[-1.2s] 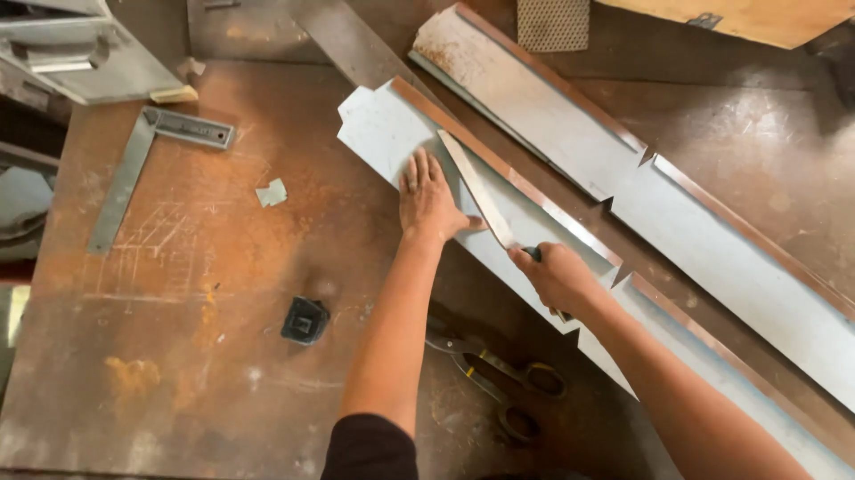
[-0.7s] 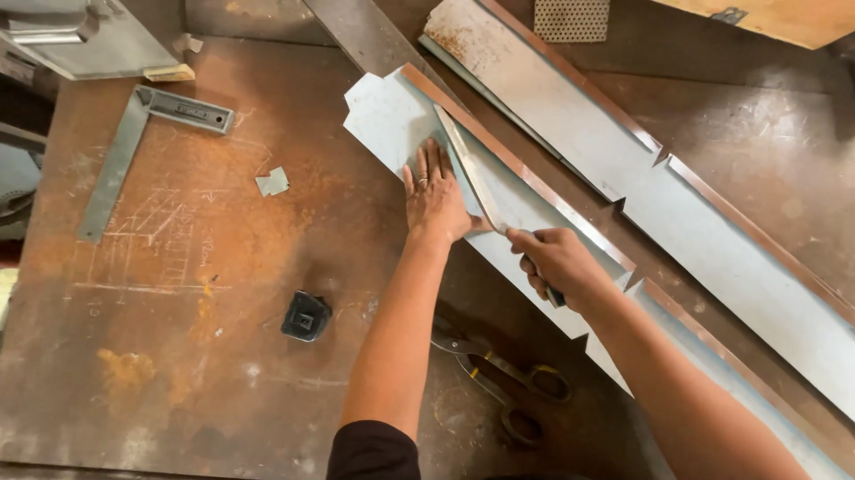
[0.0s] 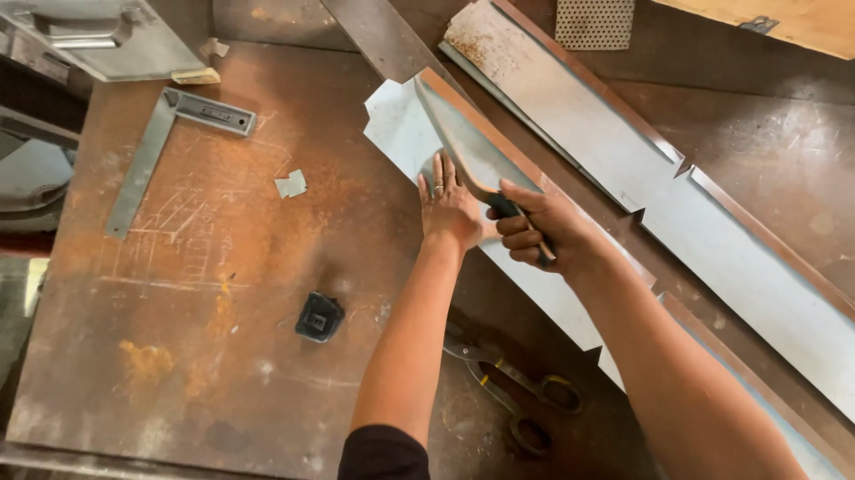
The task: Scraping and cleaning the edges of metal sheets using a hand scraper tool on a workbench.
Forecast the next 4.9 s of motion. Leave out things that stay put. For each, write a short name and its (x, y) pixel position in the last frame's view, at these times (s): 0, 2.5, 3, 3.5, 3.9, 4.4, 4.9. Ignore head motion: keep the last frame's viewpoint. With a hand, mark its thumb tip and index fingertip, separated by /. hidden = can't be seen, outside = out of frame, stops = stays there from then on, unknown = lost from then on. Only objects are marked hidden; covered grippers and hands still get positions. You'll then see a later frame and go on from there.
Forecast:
flat metal scraper tool with dark handle: (468, 173) (549, 425) (549, 425) (549, 425) (549, 425) (547, 434) outside
long notched metal sheet, brown on one side and gray on the other: (635, 340) outside (700, 438) (674, 356) (681, 370) (668, 393) (699, 418)
left hand: (478, 221)/(457, 151) outside (646, 414)/(641, 411) (592, 330)/(584, 350) (582, 409)/(539, 412) (584, 461)/(573, 467) outside

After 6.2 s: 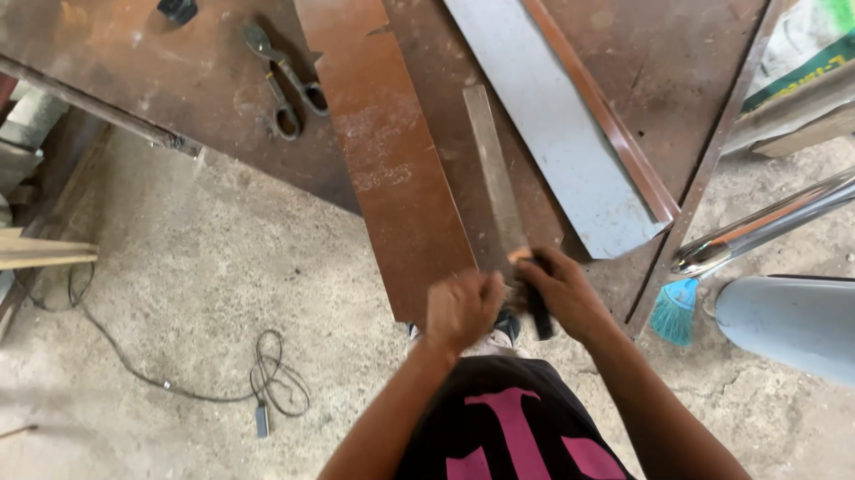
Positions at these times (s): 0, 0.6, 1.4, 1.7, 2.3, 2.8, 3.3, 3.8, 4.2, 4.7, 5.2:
flat metal scraper tool with dark handle: (504, 213) (559, 256) (508, 211) (491, 131) (435, 108) (460, 133) (471, 157) (463, 77) (453, 18) (378, 26) outside
long notched metal sheet, brown on one side and gray on the other: (363, 87) (359, 82) (368, 65) (367, 72) (376, 66) (358, 78) (341, 61) (366, 98) (362, 83) (350, 38) (362, 73)
left hand: (493, 271)/(483, 298) (456, 281)/(420, 192) (460, 275)/(423, 186) (437, 188)/(403, 107) (439, 161)/(402, 83) (433, 166)/(396, 89) (409, 161)/(396, 101) (365, 45)/outside (361, 52)/outside (359, 44)/outside outside
right hand: (515, 267)/(514, 271) (573, 303)/(566, 334) (519, 226)/(514, 259) (508, 163)/(505, 188) (462, 121)/(469, 152) (450, 182)/(471, 195) (453, 203)/(479, 227) (470, 106)/(468, 134) (443, 64)/(441, 96) (405, 46)/(413, 77) outside

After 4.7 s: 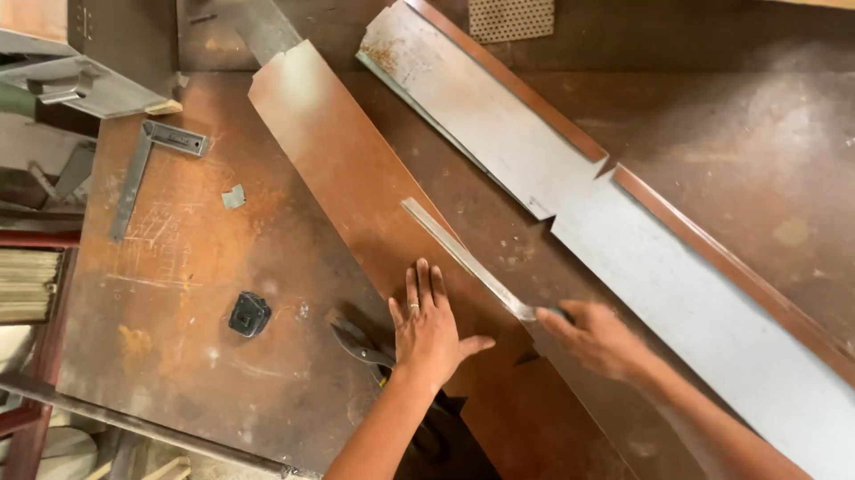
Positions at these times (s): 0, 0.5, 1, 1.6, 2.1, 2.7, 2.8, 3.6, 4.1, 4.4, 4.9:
flat metal scraper tool with dark handle: (492, 283) (489, 182) (397, 136) (414, 160) (534, 245) (638, 340) (564, 386) outside outside outside outside
long notched metal sheet, brown on one side and gray on the other: (514, 407) (504, 375) (464, 320) (480, 341) (529, 396) (531, 417) (527, 422) (598, 439) outside outside outside
left hand: (492, 344)/(433, 269) (397, 198)/(347, 122) (395, 190)/(344, 116) (397, 194)/(344, 118) (407, 201)/(352, 144) (476, 326)/(439, 231) (473, 331)/(437, 236) (491, 319)/(491, 312) outside outside outside
right hand: (542, 312)/(558, 337) (502, 197)/(509, 228) (428, 135)/(438, 164) (461, 161)/(469, 194) (579, 281)/(585, 311) (662, 393)/(655, 436) (629, 406)/(604, 429) outside outside outside outside

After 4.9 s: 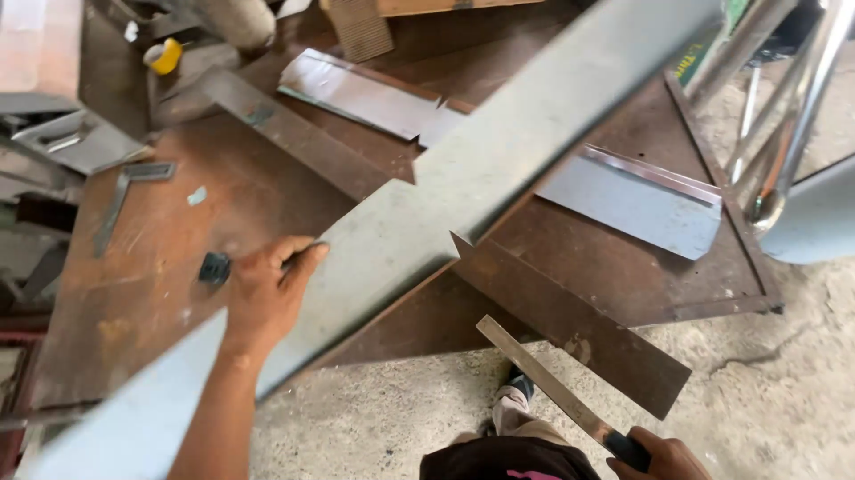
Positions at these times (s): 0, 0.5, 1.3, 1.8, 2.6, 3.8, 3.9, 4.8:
flat metal scraper tool with dark handle: (572, 405) (553, 398) (597, 327) (556, 270) (621, 324) (538, 269) (524, 242) (410, 150)
long notched metal sheet, brown on one side and gray on the other: (407, 240) (364, 251) (367, 244) (373, 222) (430, 207) (412, 207) (411, 202) (399, 207)
left hand: (323, 253)/(320, 248) (334, 277)/(335, 282) (341, 264)/(346, 273) (455, 297)/(452, 306) (462, 246)/(463, 248) (471, 261)/(473, 263) stops
right hand: (616, 468)/(623, 455) (590, 475)/(598, 464) (624, 390)/(620, 385) (590, 336)/(603, 320) (682, 369)/(699, 374) (570, 304)/(595, 303) (560, 292)/(586, 293) (443, 201)/(468, 198)

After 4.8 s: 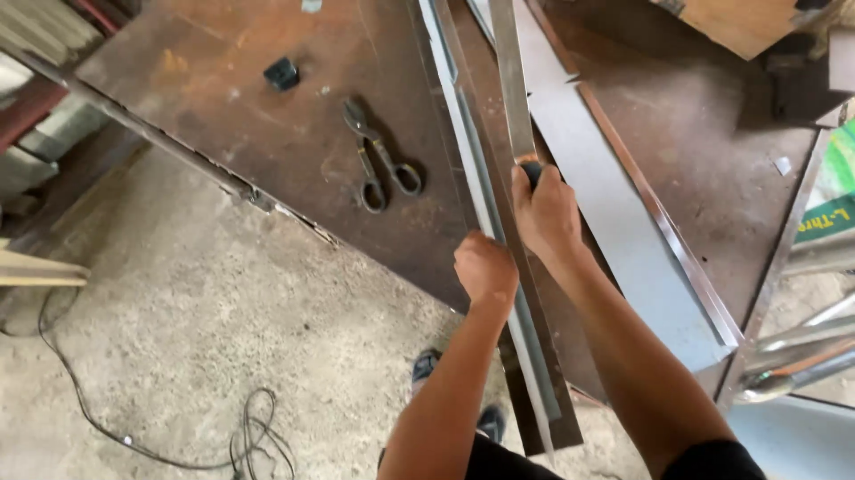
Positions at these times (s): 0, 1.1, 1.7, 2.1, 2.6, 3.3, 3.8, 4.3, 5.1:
flat metal scraper tool with dark handle: (518, 113) (541, 232) (545, 294) (549, 332) (577, 349) (556, 330) (552, 373) (536, 337) (535, 265)
long notched metal sheet, brown on one side and gray on the other: (469, 153) (468, 149) (471, 148) (478, 174) (472, 174) (464, 189) (457, 184) (453, 160) (464, 161)
left hand: (487, 246)/(491, 254) (479, 239)/(485, 244) (485, 233)/(488, 232) (488, 232)/(493, 229) (467, 228)/(476, 226) (497, 307)/(478, 311) (430, 197)/(422, 222) (454, 190)/(438, 200) (462, 183)/(458, 193)
right hand: (508, 179)/(531, 194) (535, 283)/(560, 304) (546, 334)/(578, 354) (557, 372)/(581, 391) (591, 415)/(598, 443) (581, 396)/(603, 407) (547, 432)/(557, 448) (537, 392)/(543, 405) (538, 314)/(546, 329)

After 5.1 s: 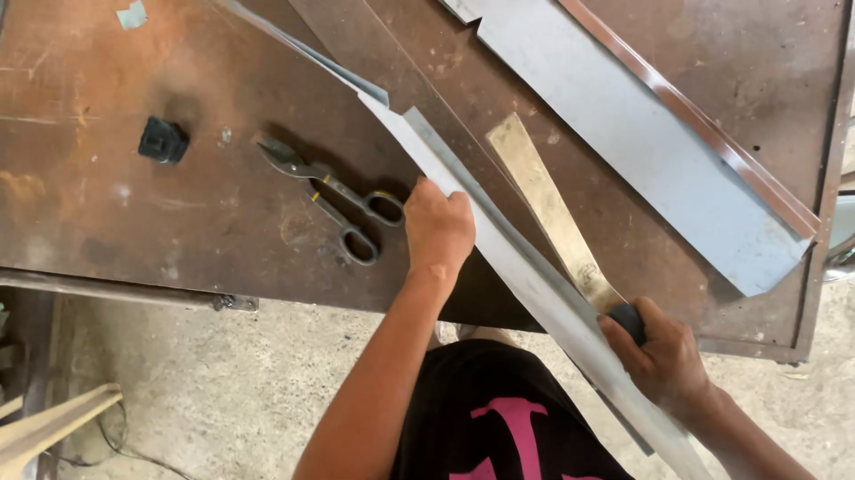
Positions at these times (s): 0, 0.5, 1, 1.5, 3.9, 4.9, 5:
flat metal scraper tool with dark handle: (574, 253) (586, 268) (557, 263) (539, 201) (702, 326) (473, 170) (484, 149)
long notched metal sheet, brown on one side and gray on the other: (438, 163) (424, 165) (406, 173) (411, 197) (469, 232) (470, 208) (477, 198)
left hand: (450, 197)/(448, 206) (437, 202)/(436, 204) (423, 215)/(419, 228) (432, 236)/(428, 240) (337, 90)/(333, 86) (339, 52)/(326, 43) (335, 53)/(326, 44)
right hand: (603, 323)/(618, 332) (608, 331)/(626, 345) (602, 320)/(622, 330) (557, 244)/(590, 259) (716, 366)/(738, 368) (515, 228)/(539, 230) (515, 228)/(535, 224)

